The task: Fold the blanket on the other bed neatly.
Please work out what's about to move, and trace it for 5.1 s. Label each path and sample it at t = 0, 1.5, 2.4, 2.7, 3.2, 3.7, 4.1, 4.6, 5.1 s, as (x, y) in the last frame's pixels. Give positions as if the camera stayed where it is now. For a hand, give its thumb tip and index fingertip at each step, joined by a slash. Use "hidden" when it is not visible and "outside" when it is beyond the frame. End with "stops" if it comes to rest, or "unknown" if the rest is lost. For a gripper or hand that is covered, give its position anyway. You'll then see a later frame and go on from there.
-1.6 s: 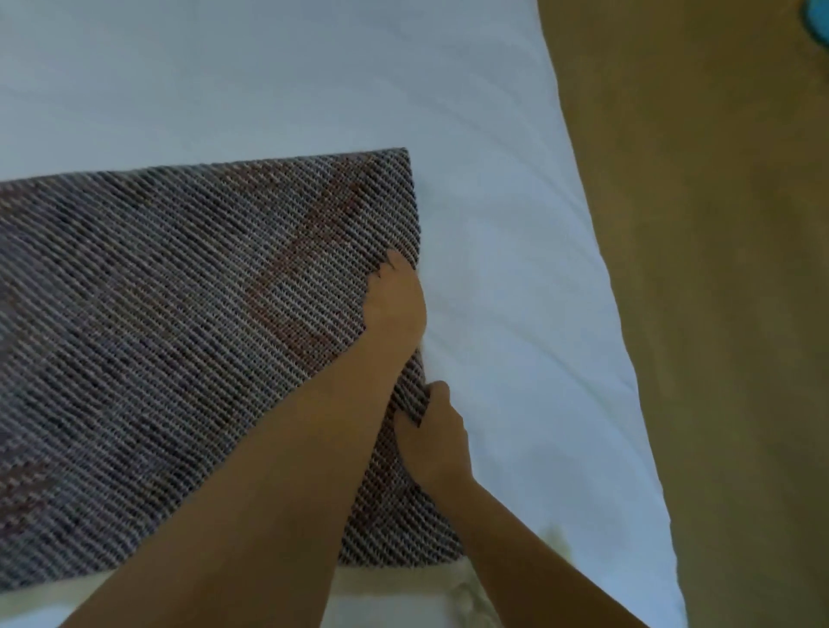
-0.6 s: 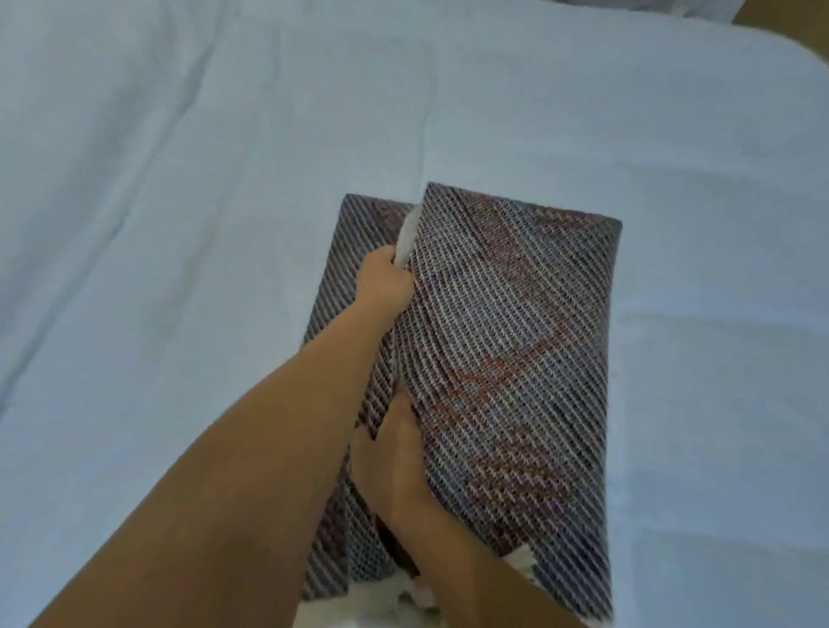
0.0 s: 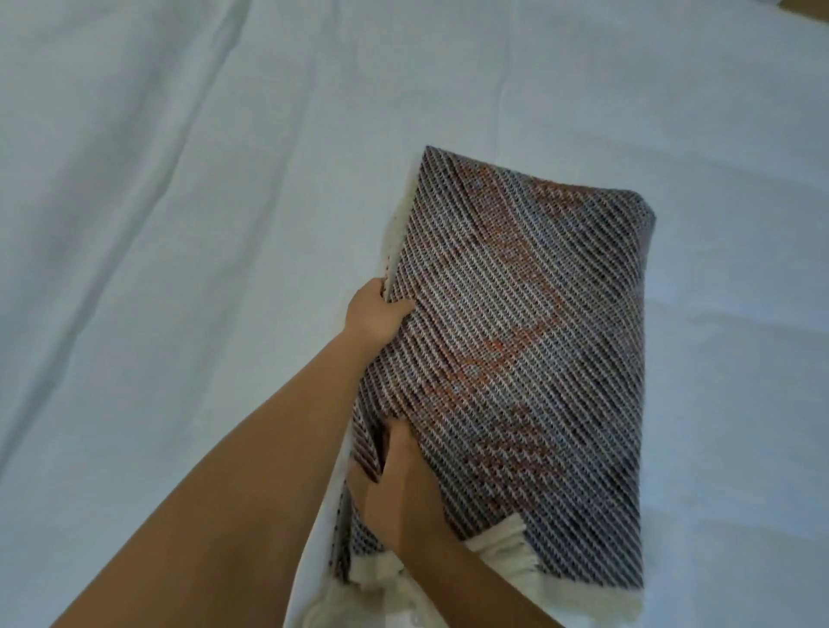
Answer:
patterned woven blanket with tassels: (505, 375) (496, 395) (513, 397) (513, 390) (512, 380) (511, 348) (510, 341) (514, 369) (534, 465)
left hand: (416, 298)/(404, 290) (415, 566)/(422, 504) (360, 587)/(373, 520) (370, 571)/(358, 491) (447, 271)/(431, 254) (495, 175)/(456, 182) (481, 185)/(446, 179) (481, 219)/(453, 199) (428, 411)/(423, 389)
right hand: (347, 453)/(380, 412) (569, 583)/(552, 531) (581, 604)/(588, 568) (566, 552)/(581, 550) (580, 323)/(585, 304) (565, 215)/(585, 209) (567, 221)/(609, 222) (607, 268)/(623, 266) (651, 458)/(670, 460)

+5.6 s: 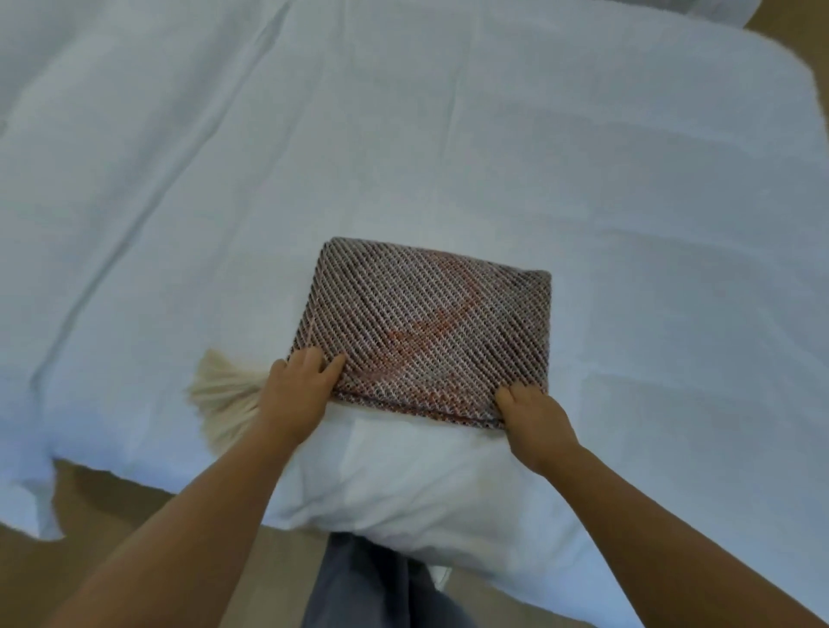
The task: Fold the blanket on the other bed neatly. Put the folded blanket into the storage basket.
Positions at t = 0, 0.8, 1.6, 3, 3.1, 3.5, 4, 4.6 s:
patterned woven blanket with tassels: (427, 334) (431, 331) (433, 321) (433, 321) (433, 321) (432, 323) (522, 357) outside
left hand: (303, 403)/(326, 364) (450, 285)/(440, 246) (453, 277)/(451, 239) (338, 350)/(309, 323) (357, 326)/(324, 303) (401, 294)/(376, 281) (475, 314)/(463, 290) outside
right hand: (513, 420)/(500, 399) (528, 272)/(546, 293) (459, 260)/(478, 239) (483, 354)/(499, 329) (484, 340)/(502, 313) (487, 311)/(538, 309) (595, 369)/(613, 359) outside

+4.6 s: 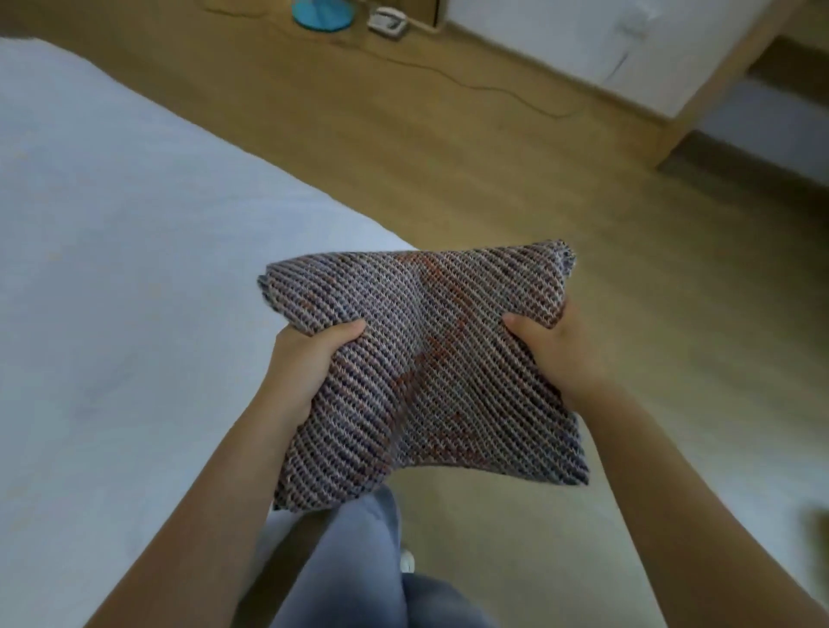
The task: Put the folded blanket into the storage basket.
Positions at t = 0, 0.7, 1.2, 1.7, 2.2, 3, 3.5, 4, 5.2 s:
patterned woven blanket with tassels: (422, 363) outside outside outside outside outside outside outside outside
left hand: (365, 318)/(348, 303) outside outside outside outside outside outside outside outside
right hand: (499, 309)/(516, 293) outside outside outside outside outside outside outside outside

